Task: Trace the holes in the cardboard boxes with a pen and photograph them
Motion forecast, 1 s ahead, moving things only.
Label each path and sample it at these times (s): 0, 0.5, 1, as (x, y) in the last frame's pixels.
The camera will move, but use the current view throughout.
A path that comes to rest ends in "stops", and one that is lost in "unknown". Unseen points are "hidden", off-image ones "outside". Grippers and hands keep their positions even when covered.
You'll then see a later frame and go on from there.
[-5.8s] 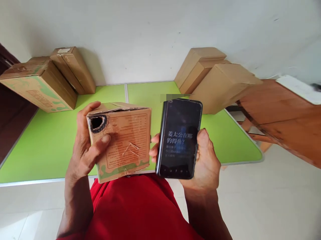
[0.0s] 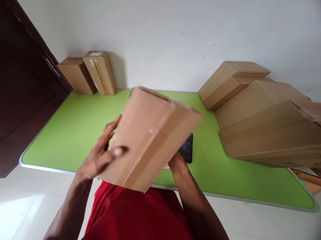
cardboard box with green print: hidden (140, 134) (142, 124)

